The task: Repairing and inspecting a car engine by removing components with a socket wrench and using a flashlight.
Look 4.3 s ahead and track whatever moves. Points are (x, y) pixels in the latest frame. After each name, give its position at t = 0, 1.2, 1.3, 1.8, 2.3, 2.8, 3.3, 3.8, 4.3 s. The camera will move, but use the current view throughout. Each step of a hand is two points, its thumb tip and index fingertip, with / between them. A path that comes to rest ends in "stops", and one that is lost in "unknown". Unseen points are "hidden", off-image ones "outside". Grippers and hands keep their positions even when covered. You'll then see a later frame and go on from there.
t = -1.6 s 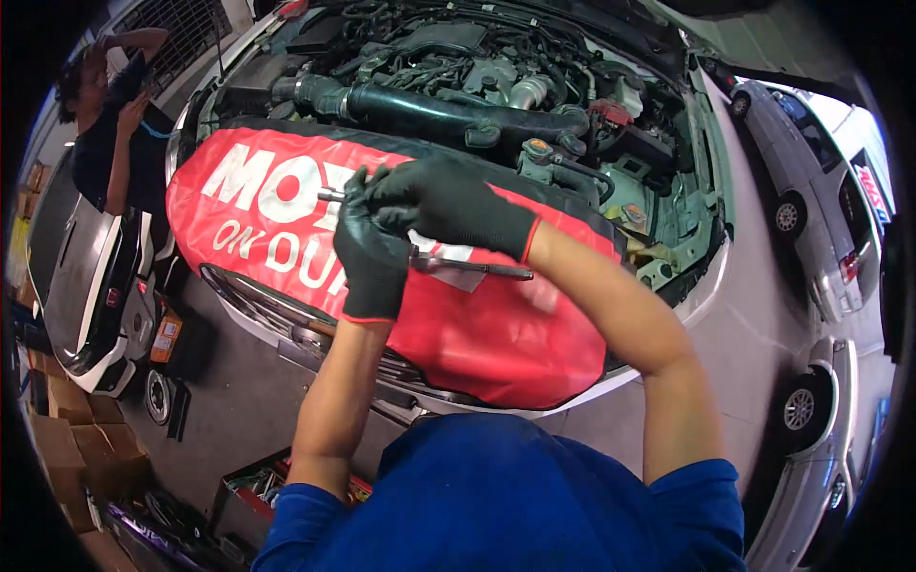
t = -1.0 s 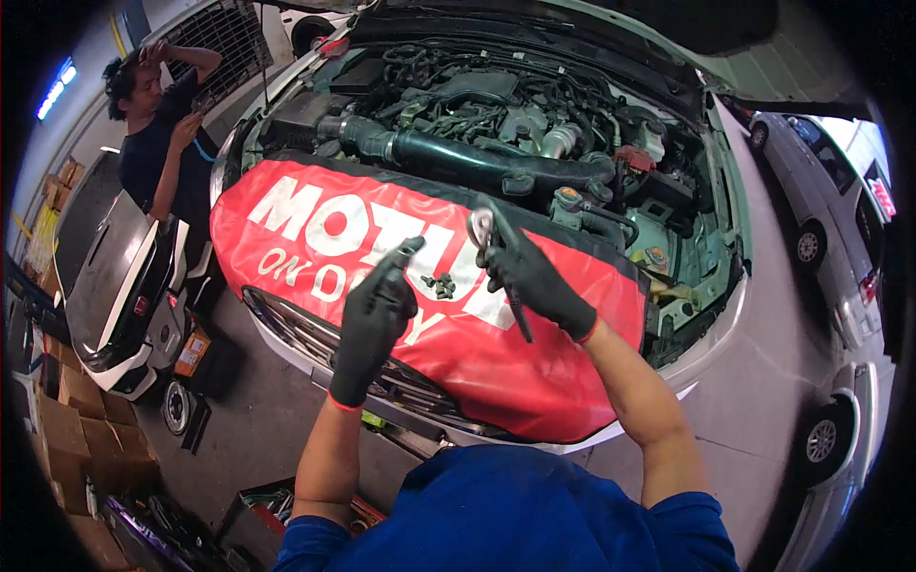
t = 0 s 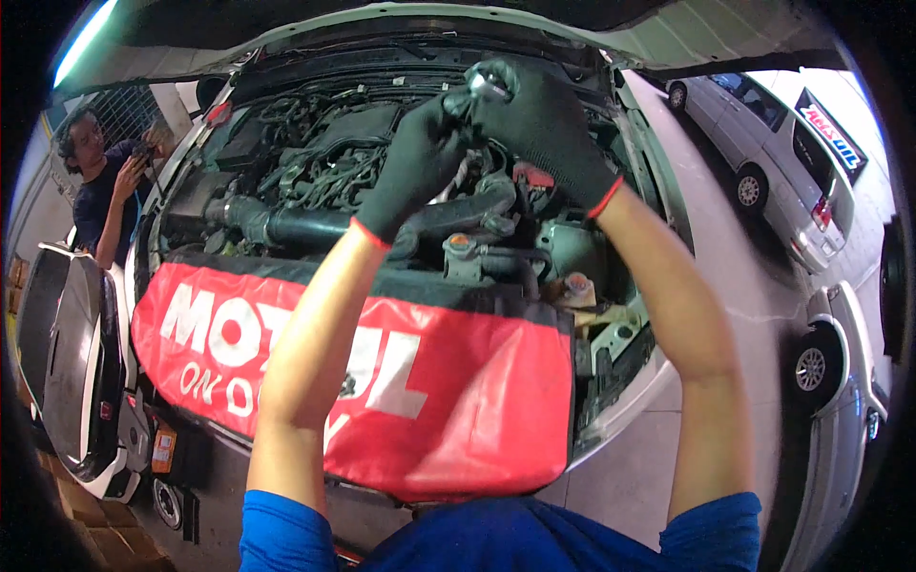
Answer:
chrome ratchet wrench: (494, 86) (485, 121) (488, 119) (502, 108) (491, 109) (487, 111) (483, 110) (483, 109) (493, 108)
socket extension bar: (469, 114) (447, 166) (446, 169) (479, 148) stops
left hand: (463, 125)/(471, 106) (476, 176)/(477, 165) (475, 173)/(478, 159) (478, 186)/(480, 170) (476, 184)/(480, 171) (477, 183)/(479, 166) (483, 183)/(484, 171) (485, 181)/(487, 166) (481, 179)/(481, 164)
right hand: (469, 105)/(480, 78) (472, 140)/(474, 135) (464, 132)/(463, 124) (506, 123)/(493, 112) (496, 117)/(488, 102) (481, 111)/(478, 102) (490, 115)/(478, 98) (484, 104)/(475, 91) (501, 114)/(480, 99)

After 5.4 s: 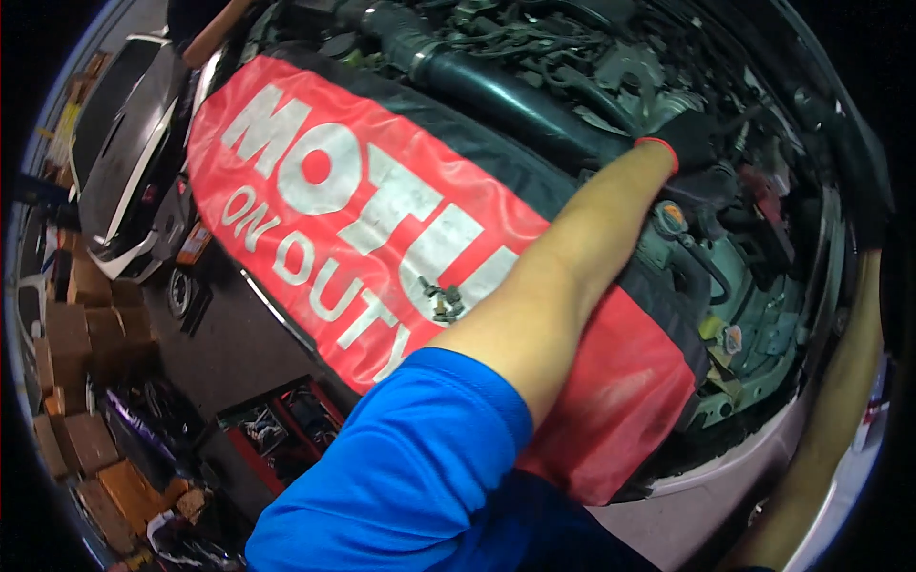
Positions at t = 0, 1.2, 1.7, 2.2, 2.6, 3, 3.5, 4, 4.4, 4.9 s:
socket extension bar: (737, 132) (717, 81) hidden hidden hidden (714, 118) (714, 126) hidden hidden hidden
left hand: (714, 159)/(719, 144) (694, 155)/(697, 138) (702, 152)/(700, 136) (682, 141)/(687, 118) (700, 157)/(697, 144) (705, 155)/(705, 143) (707, 155)/(707, 145) (702, 158)/(697, 145) stops
right hand: (771, 259)/(765, 230) (698, 61)/(708, 70) (705, 102)/(710, 102) (726, 62)/(751, 76) (738, 45)/(733, 51) (721, 36)/(722, 35) (737, 38)/(727, 35) (749, 51)/(744, 51) (734, 50)/(732, 38) (749, 53)/(752, 50)

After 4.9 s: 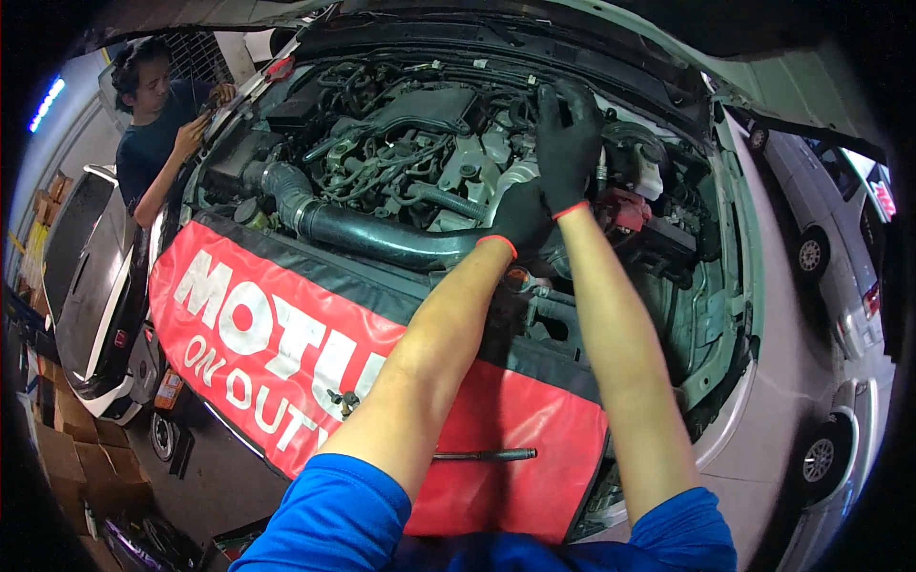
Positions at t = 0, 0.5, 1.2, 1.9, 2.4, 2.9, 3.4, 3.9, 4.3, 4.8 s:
socket extension bar: hidden (564, 147) (580, 150) (587, 144) (671, 197) (688, 229) (678, 223) (611, 240) (623, 270) (590, 244)
black air intake pipe: (429, 249) (429, 249) (429, 249) (429, 249) (429, 249) (429, 249) (429, 249) (429, 249) (457, 241) (456, 233)
left hand: (553, 207)/(546, 195) (550, 207)/(544, 191) (547, 199)/(549, 190) (544, 196)/(551, 178) (538, 195)/(553, 177) (532, 202)/(558, 178) (516, 184)/(512, 173) (336, 376)/(338, 371) (411, 280)/(425, 208) (399, 262)/(434, 212)
right hand: (538, 93)/(548, 86) (533, 161)/(550, 155) (560, 173)/(566, 157) (564, 153)/(570, 147) (674, 187)/(678, 176) (689, 218)/(697, 203) (677, 238)/(679, 222) (617, 214)/(601, 216) (602, 255)/(596, 253) (561, 256)/(582, 262)

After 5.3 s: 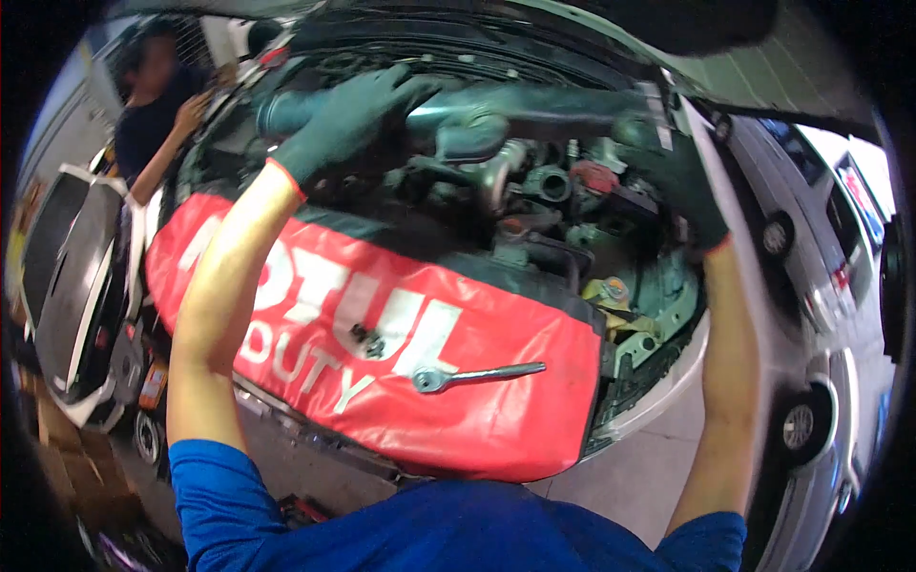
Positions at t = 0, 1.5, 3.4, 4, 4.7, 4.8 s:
socket extension bar: (661, 126) (546, 520) (418, 314) (436, 340) stops
black air intake pipe: (465, 112) (396, 489) hidden hidden hidden hidden
left hand: (400, 146)/(429, 89) (394, 504)/(380, 488) (351, 464)/(324, 448) (343, 423)/(320, 395) (299, 297)/(286, 273) (307, 294)/(295, 272)
right hand: (623, 161)/(630, 155) (537, 529)/(541, 522) (432, 317)/(426, 305) (353, 326)/(355, 324) (513, 179)/(515, 174) (523, 180)/(525, 172)

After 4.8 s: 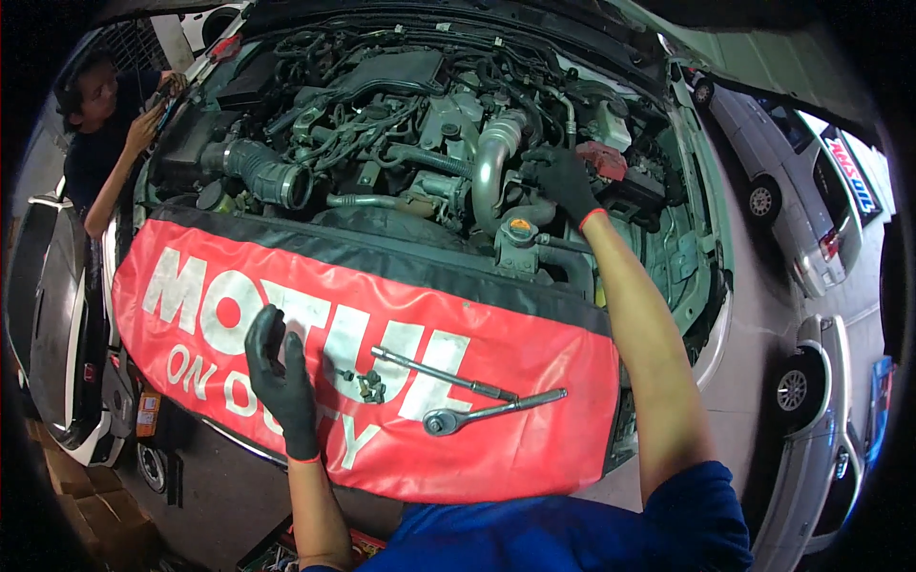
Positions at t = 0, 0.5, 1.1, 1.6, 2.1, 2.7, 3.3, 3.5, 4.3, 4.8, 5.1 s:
right hand: (524, 167)/(524, 157) (520, 174)/(520, 162) (519, 164)/(525, 162) (518, 166)/(523, 163) (521, 166)/(520, 161) (520, 164)/(527, 162) (524, 170)/(520, 162) (523, 167)/(526, 163) (524, 170)/(523, 160) (525, 157)/(520, 149) (510, 143)/(517, 144)

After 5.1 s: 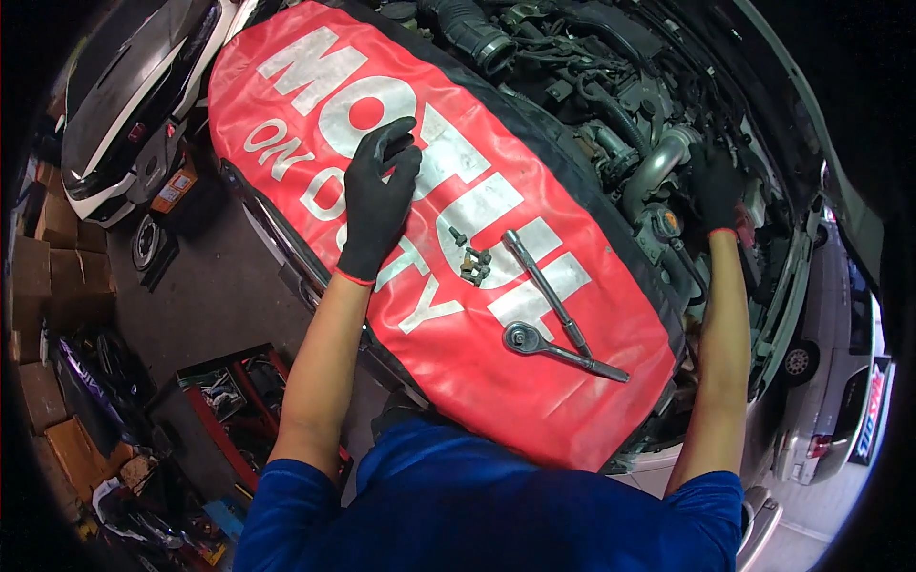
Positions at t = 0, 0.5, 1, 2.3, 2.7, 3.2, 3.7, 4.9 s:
left hand: (414, 152)/(407, 125) (407, 150)/(401, 125) (425, 36)/(423, 17) (449, 59)/(451, 41) stops
right hand: (694, 154)/(695, 159) (484, 265)/(486, 257) (511, 218)/(489, 206) (558, 90)/(565, 93) (560, 87)/(571, 87) (557, 87)/(564, 86) (562, 82)/(571, 79) (553, 86)/(561, 91)

